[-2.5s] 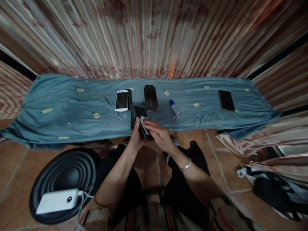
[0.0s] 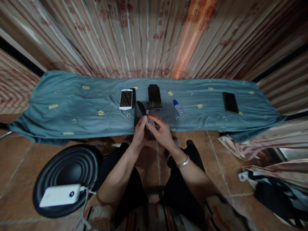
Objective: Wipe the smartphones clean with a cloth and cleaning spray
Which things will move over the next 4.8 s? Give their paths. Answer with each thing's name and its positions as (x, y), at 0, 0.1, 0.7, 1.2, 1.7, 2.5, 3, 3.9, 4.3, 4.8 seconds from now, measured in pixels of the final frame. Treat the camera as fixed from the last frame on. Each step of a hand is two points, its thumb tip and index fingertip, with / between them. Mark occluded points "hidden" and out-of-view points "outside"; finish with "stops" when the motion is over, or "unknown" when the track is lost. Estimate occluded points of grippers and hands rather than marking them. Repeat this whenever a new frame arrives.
dark blue smartphone: (145, 117) (146, 117) (139, 118) (139, 118) (145, 120) (152, 127) (151, 126) (154, 126) (151, 123) (149, 122)
small grey cleaning cloth: (149, 120) (150, 120) (144, 123) (147, 120) (146, 117) (150, 113) (148, 113) (158, 115) (155, 117) (154, 118)
left hand: (146, 115)/(149, 116) (147, 117)/(151, 116) (135, 111)/(142, 115) (134, 111)/(144, 113) (142, 116)/(150, 114) (149, 119)/(153, 117) (147, 119)/(154, 116) (152, 121)/(157, 126) (147, 118)/(155, 117) (146, 117)/(151, 114)
right hand: (148, 124)/(145, 117) (149, 123)/(146, 116) (145, 130)/(140, 122) (148, 126)/(143, 120) (150, 125)/(142, 117) (155, 122)/(146, 113) (153, 123)/(144, 114) (159, 117)/(156, 108) (155, 119)/(152, 111) (154, 120)/(152, 112)

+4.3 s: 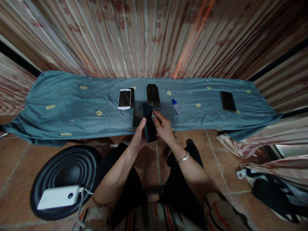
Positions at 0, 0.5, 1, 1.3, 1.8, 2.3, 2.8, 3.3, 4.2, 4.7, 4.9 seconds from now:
dark blue smartphone: (150, 123) (148, 122) (144, 120) (144, 121) (145, 120) (143, 119) (142, 119) (140, 118) (141, 118) (143, 118) (145, 120)
small grey cleaning cloth: (154, 116) (153, 118) (151, 121) (152, 122) (156, 126) (156, 128) (155, 128) (155, 130) (155, 128) (154, 127) (154, 125)
left hand: (146, 117)/(153, 117) (145, 117)/(150, 114) (141, 114)/(149, 116) (142, 114)/(148, 115) (142, 114)/(145, 114) (142, 114)/(142, 114) (142, 115)/(139, 114) (141, 114)/(138, 114) (142, 114)/(140, 114) (144, 116)/(142, 114) (145, 116)/(145, 114)
right hand: (154, 119)/(151, 111) (153, 120)/(151, 112) (151, 123)/(147, 117) (151, 123)/(148, 118) (155, 126)/(150, 123) (157, 128)/(151, 123) (157, 130)/(150, 126) (155, 130)/(149, 126) (156, 128)/(149, 125) stops

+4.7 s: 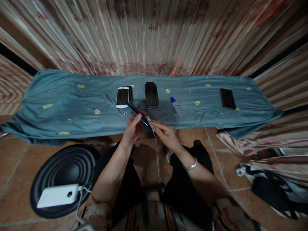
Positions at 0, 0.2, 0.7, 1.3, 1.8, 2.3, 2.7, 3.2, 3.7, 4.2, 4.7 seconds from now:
dark blue smartphone: (141, 117) (143, 118) (141, 117) (142, 117) (137, 116) (132, 114) (132, 115) (135, 116) (136, 116) (137, 117) (139, 118)
small grey cleaning cloth: (152, 125) (152, 123) (150, 123) (149, 121) (145, 120) (137, 118) (141, 118) stops
left hand: (141, 114)/(140, 112) (142, 115)/(142, 112) (143, 115)/(143, 113) (141, 113)/(145, 115) (134, 111)/(142, 113) (131, 109)/(139, 114) (128, 109)/(137, 111) (134, 112)/(140, 114) (133, 111)/(139, 112) (135, 112)/(141, 113) (140, 114)/(143, 116)
right hand: (153, 127)/(147, 123) (154, 126)/(148, 121) (153, 127)/(146, 121) (152, 125)/(146, 120) (148, 125)/(141, 119) (141, 125)/(133, 118) (145, 122)/(138, 117) (143, 125)/(136, 119) (144, 125)/(138, 118) (145, 123)/(139, 117) (144, 126)/(138, 119)

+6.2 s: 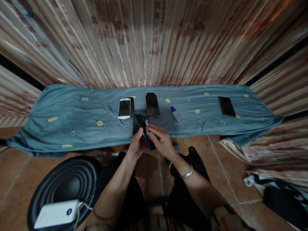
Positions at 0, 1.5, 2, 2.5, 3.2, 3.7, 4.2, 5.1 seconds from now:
dark blue smartphone: (145, 132) (147, 134) (151, 137) (149, 135) (153, 138) (151, 137) (154, 140) (154, 140)
small grey cleaning cloth: (147, 126) (148, 126) (148, 125) (150, 125) (150, 124) (148, 123) (152, 120) (153, 118)
left hand: (143, 126)/(148, 128) (145, 130)/(148, 130) (148, 131)/(151, 129) (147, 132)/(149, 131) (152, 134)/(154, 135) (149, 133)/(153, 134) (155, 137)/(158, 137) (156, 138)/(158, 137)
right hand: (150, 133)/(144, 127) (150, 132)/(144, 125) (151, 133)/(144, 127) (152, 131)/(146, 125) (153, 131)/(146, 124) (152, 133)/(145, 125) (154, 130)/(148, 122) (156, 129)/(150, 120)

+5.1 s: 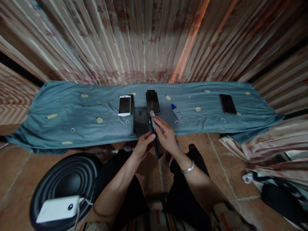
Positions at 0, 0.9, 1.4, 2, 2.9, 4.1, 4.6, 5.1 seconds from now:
dark blue smartphone: (154, 137) (152, 138) (152, 140) (153, 142) (156, 143) (156, 147) (153, 143) (154, 142)
small grey cleaning cloth: (153, 116) (152, 117) (150, 117) (153, 118) (157, 120) (156, 125) (153, 123) (153, 121)
left hand: (156, 135)/(158, 134) (154, 136)/(157, 132) (154, 138)/(157, 136) (155, 142)/(156, 133) (158, 142)/(159, 134) (159, 143)/(159, 146) (155, 142)/(157, 140) (155, 140)/(158, 139)
right hand: (156, 126)/(150, 117) (155, 126)/(150, 117) (154, 130)/(148, 121) (155, 128)/(151, 119) (159, 128)/(155, 119) (159, 133)/(153, 122) (156, 132)/(152, 121) (156, 132)/(151, 121)

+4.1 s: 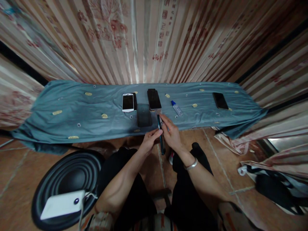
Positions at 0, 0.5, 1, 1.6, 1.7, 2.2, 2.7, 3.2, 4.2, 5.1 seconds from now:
small grey cleaning cloth: (160, 116) (157, 115) (157, 113) (159, 113) (159, 113) (159, 112) (160, 111) (157, 111) stops
left hand: (164, 130)/(163, 135) (160, 130)/(161, 130) (160, 128)/(161, 129) (162, 128)/(162, 132) (163, 128)/(163, 132) (162, 125)/(163, 129) stops

